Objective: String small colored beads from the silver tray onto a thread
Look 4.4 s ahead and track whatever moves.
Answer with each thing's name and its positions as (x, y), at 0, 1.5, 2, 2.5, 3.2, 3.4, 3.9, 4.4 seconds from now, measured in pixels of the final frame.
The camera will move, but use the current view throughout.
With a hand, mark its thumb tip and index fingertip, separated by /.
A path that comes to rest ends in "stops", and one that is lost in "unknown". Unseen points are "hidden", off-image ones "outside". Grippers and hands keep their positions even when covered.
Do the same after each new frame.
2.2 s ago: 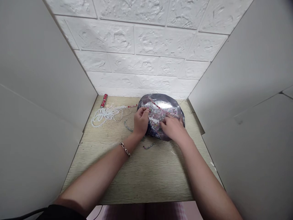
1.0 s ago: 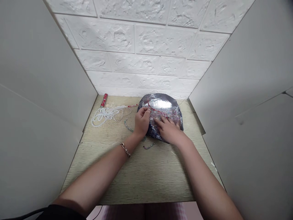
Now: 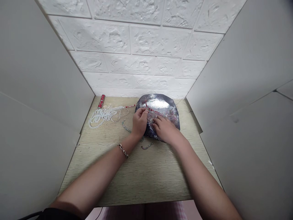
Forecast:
left hand: (147, 111)/(147, 114) (150, 112)/(151, 116) (152, 114)/(153, 117) (155, 115)/(156, 118) (150, 110)/(149, 114) stops
right hand: (154, 123)/(152, 119) (161, 112)/(158, 110) (159, 111)/(160, 107) (159, 111)/(161, 107) (163, 119)/(156, 112) (166, 119)/(158, 113) (163, 126)/(156, 127) (158, 123)/(156, 119)

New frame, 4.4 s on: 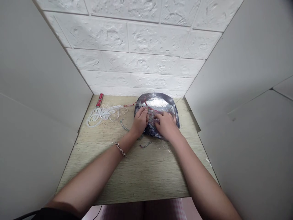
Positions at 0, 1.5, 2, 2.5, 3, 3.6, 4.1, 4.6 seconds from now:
left hand: (148, 110)/(146, 114) (149, 110)/(147, 115) (148, 111)/(147, 115) (149, 112)/(147, 117) (151, 116)/(150, 121) stops
right hand: (156, 122)/(154, 118) (155, 120)/(162, 112) (153, 127)/(146, 117) (166, 113)/(157, 111) (171, 119)/(168, 112) (169, 119)/(166, 114) (167, 117)/(165, 113) (167, 115)/(165, 114)

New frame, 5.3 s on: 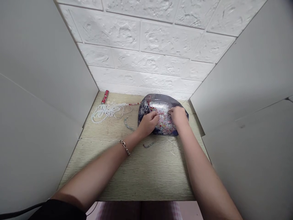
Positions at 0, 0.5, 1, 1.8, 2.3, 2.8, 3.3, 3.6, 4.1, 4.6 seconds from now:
left hand: (158, 116)/(156, 121) (158, 116)/(156, 121) (160, 113)/(159, 117) (160, 113)/(160, 116) (160, 113)/(160, 117) (159, 113)/(159, 117) (159, 113)/(159, 117) (160, 113)/(159, 118) (159, 113)/(159, 119) (159, 112)/(159, 114)
right hand: (171, 112)/(169, 114) (171, 110)/(169, 112) (163, 109)/(163, 110) (161, 113)/(160, 112) (160, 114)/(159, 113) (159, 115)/(158, 114) (161, 114)/(160, 112) (160, 113)/(159, 113) (160, 114)/(159, 114) (162, 112)/(160, 113)

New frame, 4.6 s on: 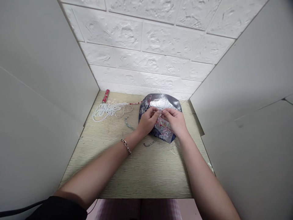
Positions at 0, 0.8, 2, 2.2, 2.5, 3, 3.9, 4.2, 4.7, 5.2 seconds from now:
right hand: (162, 111)/(161, 113) (165, 110)/(168, 104) (163, 112)/(166, 104) (163, 112)/(165, 105) (163, 113)/(165, 105) (161, 114)/(163, 106) (161, 113)/(164, 108) (167, 108)/(168, 106) (164, 112)/(164, 107) (164, 112)/(161, 110)

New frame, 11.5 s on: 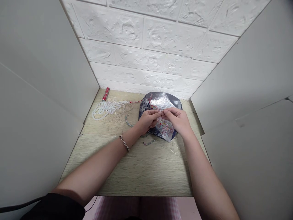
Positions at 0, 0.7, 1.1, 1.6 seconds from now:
right hand: (164, 111)/(162, 113) (163, 111)/(162, 114) (164, 111)/(163, 113) (163, 113)/(167, 123)

